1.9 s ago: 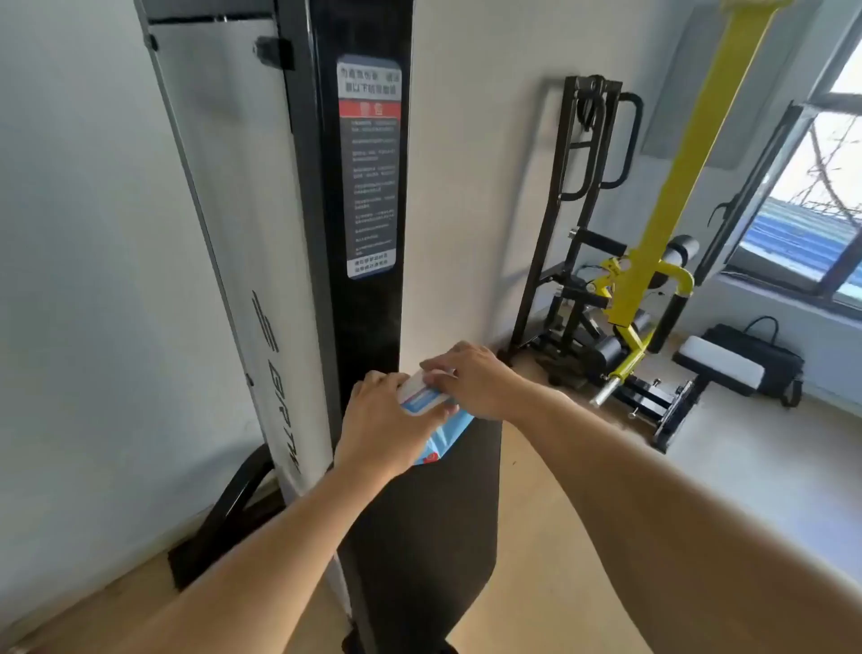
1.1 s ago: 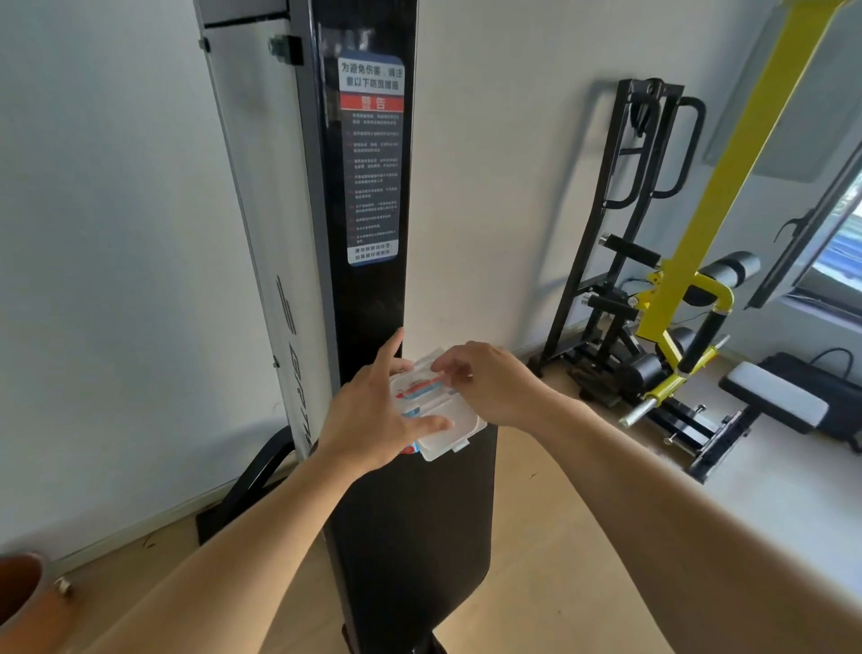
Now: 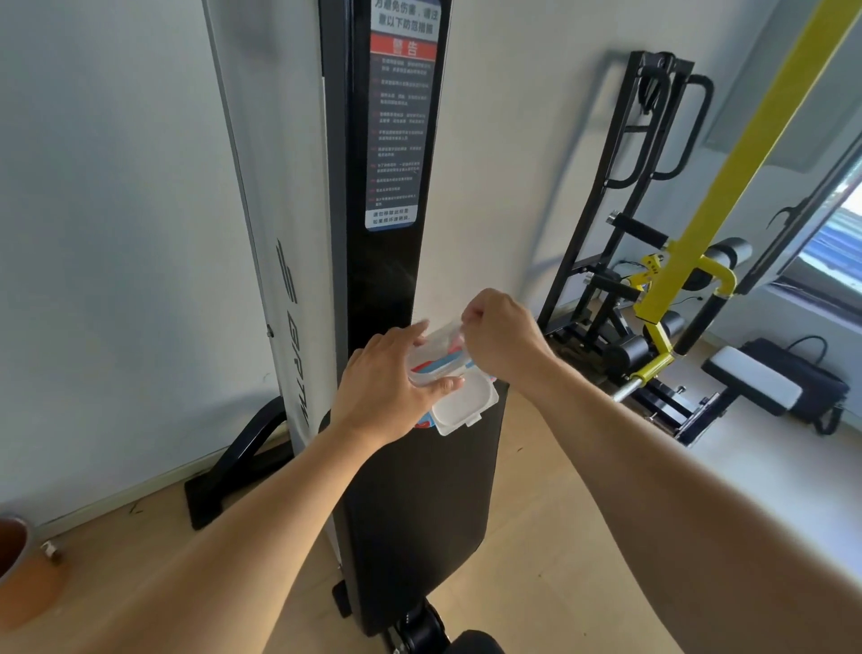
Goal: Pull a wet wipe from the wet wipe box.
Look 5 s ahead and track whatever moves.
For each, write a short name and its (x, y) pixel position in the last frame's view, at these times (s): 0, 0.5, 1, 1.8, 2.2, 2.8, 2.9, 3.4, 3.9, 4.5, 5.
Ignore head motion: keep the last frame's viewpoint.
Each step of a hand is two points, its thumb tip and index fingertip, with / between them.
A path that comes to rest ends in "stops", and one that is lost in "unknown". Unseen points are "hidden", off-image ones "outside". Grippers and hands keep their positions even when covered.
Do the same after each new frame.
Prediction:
left hand: (461, 374)/(424, 315) (464, 374)/(436, 344) (465, 375)/(437, 350) (463, 380)/(440, 352) (463, 378)/(437, 354) (462, 377)/(438, 351) (460, 377)/(436, 350) (441, 349)/(428, 350) (430, 346)/(417, 341) (430, 346)/(412, 335) (435, 354)/(417, 335)
right hand: (475, 320)/(470, 319) (465, 349)/(448, 351) (444, 354)/(435, 354) (453, 350)/(451, 351) (444, 352)/(442, 349) (444, 353)/(434, 347) (442, 341)/(434, 351) (444, 307)/(440, 313) (452, 308)/(436, 313) (445, 318)/(440, 314) (430, 345)/(455, 328)

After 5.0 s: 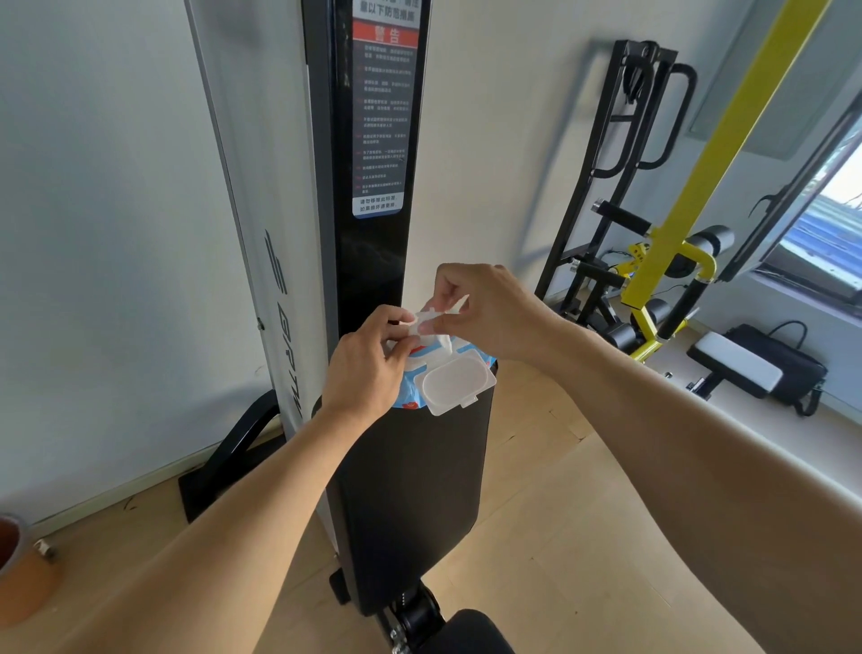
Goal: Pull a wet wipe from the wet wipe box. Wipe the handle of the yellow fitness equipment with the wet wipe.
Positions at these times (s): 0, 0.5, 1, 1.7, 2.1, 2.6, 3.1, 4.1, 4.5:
blue wet wipe pack with white flip lid: (436, 361) (442, 361) (441, 359) (442, 359) (441, 358) (437, 358) (429, 361) (412, 348) (412, 348)
white wet wipe: (428, 322) (443, 323) (443, 294) (461, 247) (541, 329) (524, 406) (502, 408) (613, 462) (784, 589)
left hand: (424, 338)/(406, 320) (426, 342)/(410, 333) (434, 344)/(415, 332) (433, 345)/(423, 339) (432, 343)/(426, 312) (422, 339)/(414, 337) (410, 329)/(394, 280) (616, 418)/(623, 434) (757, 513)/(756, 518)
right hand: (417, 329)/(442, 312) (454, 319)/(459, 308) (432, 261)/(443, 261) (491, 154)/(473, 140) (524, 213)/(521, 202) (458, 361)/(485, 355) (434, 334)/(429, 330) (649, 436)/(651, 396) (823, 573)/(773, 574)

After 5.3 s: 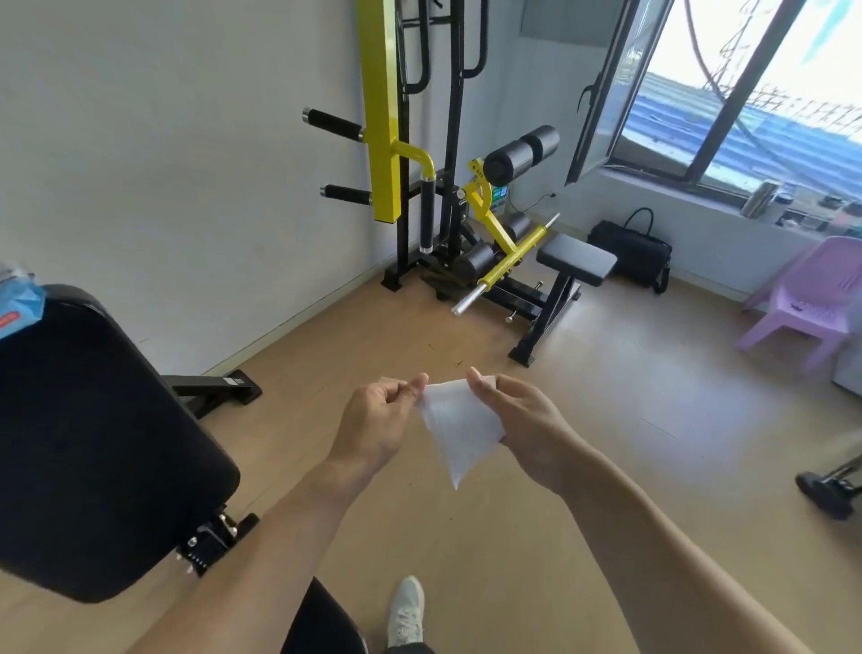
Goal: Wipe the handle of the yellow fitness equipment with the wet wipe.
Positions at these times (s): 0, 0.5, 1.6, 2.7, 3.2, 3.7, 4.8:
white wet wipe: (459, 423) (411, 291) (433, 191) (434, 191) (429, 191) (427, 200) (430, 191)
left hand: (419, 370)/(424, 402) (399, 266)/(400, 280) (426, 160)/(426, 176) stops
right hand: (467, 370)/(461, 401) (410, 280)/(408, 284) (424, 208)/(433, 210) (419, 188)/(424, 190) (434, 183)/(433, 182) (421, 202)/(436, 198) (421, 186)/(430, 180)

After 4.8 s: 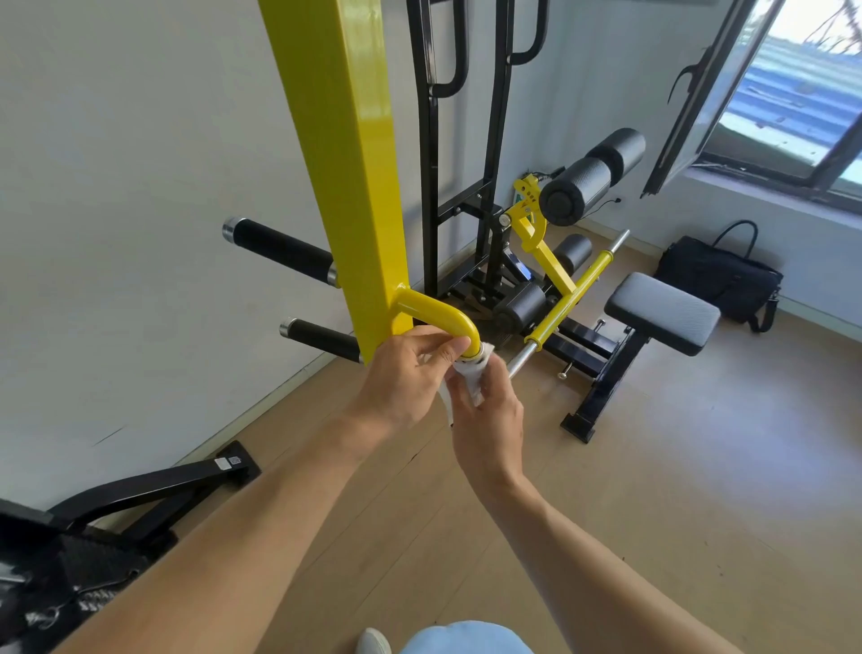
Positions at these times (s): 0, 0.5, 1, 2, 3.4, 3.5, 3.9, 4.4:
white wet wipe: (467, 378) (467, 367) (465, 375) (471, 370) (457, 389) (472, 352) (471, 354) (469, 388)
right hand: (450, 365)/(468, 344) (447, 362)/(463, 336) (446, 381)/(457, 367) (452, 358)/(462, 344) (447, 389)/(461, 384) (451, 353)/(461, 342) (453, 351)/(464, 341) (448, 387)/(464, 381)

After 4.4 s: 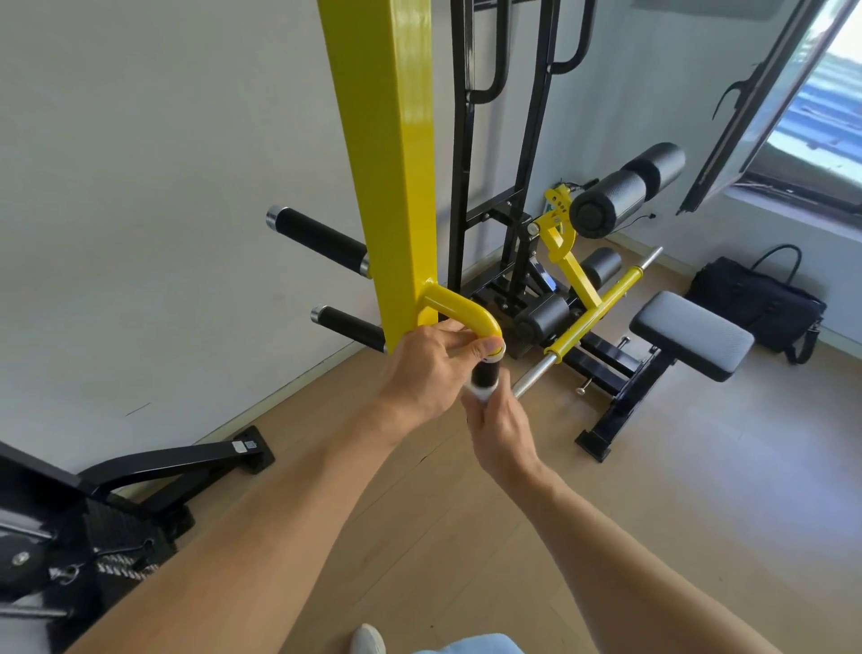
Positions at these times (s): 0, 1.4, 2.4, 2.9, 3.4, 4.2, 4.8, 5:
white wet wipe: (482, 391) (319, 286) (315, 320) (341, 324) (362, 329) (275, 281) (269, 222) (296, 230)
left hand: (496, 337)/(489, 338) (287, 308)/(302, 316) (310, 307)/(326, 298) (310, 309)/(324, 302) (310, 306)/(324, 302) (275, 294)/(293, 288) (265, 205)/(286, 202) (267, 206)/(284, 199)
right hand: (462, 388)/(478, 384) (322, 307)/(309, 287) (324, 324)/(331, 309) (344, 331)/(360, 325) (365, 346)/(372, 321) (244, 273)/(243, 264) (282, 226)/(282, 216) (315, 246)/(320, 227)

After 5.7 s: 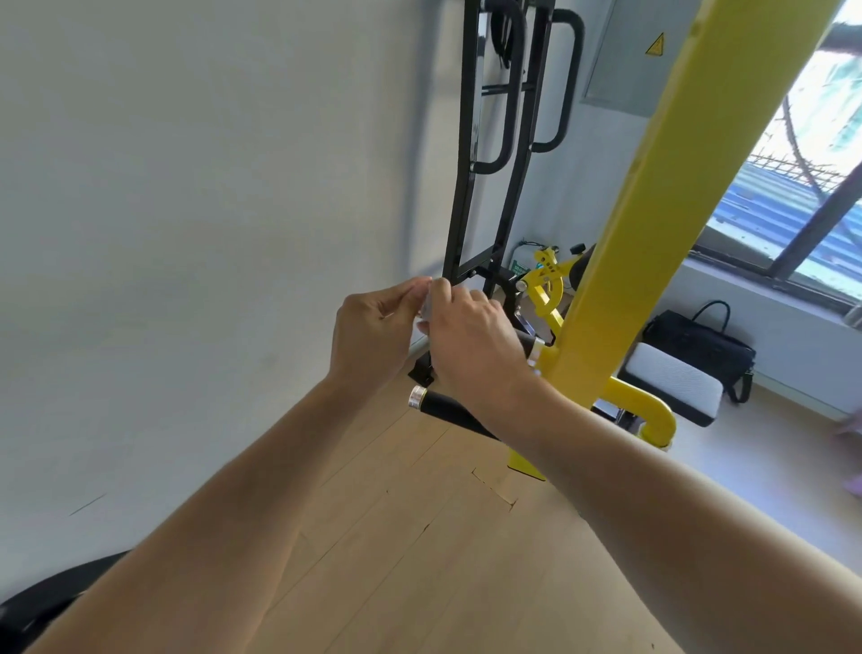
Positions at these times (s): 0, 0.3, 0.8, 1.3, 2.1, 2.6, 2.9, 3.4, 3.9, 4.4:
white wet wipe: (422, 330) (466, 324) (492, 329) (489, 329) (433, 318) (438, 309) (501, 336) (493, 334) (468, 319) (502, 483)
left hand: (419, 285)/(429, 279) (421, 283)/(426, 281) (425, 283)/(429, 279) (417, 283)/(421, 280) (421, 287)/(428, 282) (423, 287)/(432, 286) (433, 285)/(435, 282) (424, 285)/(425, 280) (426, 281)/(430, 280) (417, 392)/(416, 375)
right hand: (418, 318)/(436, 298) (478, 328)/(486, 312) (503, 349)/(520, 324) (508, 349)/(523, 317) (410, 333)/(447, 293) (435, 323)/(450, 305) (514, 345)/(528, 329) (511, 345)/(516, 315) (487, 331)/(495, 307) (489, 467)/(505, 464)

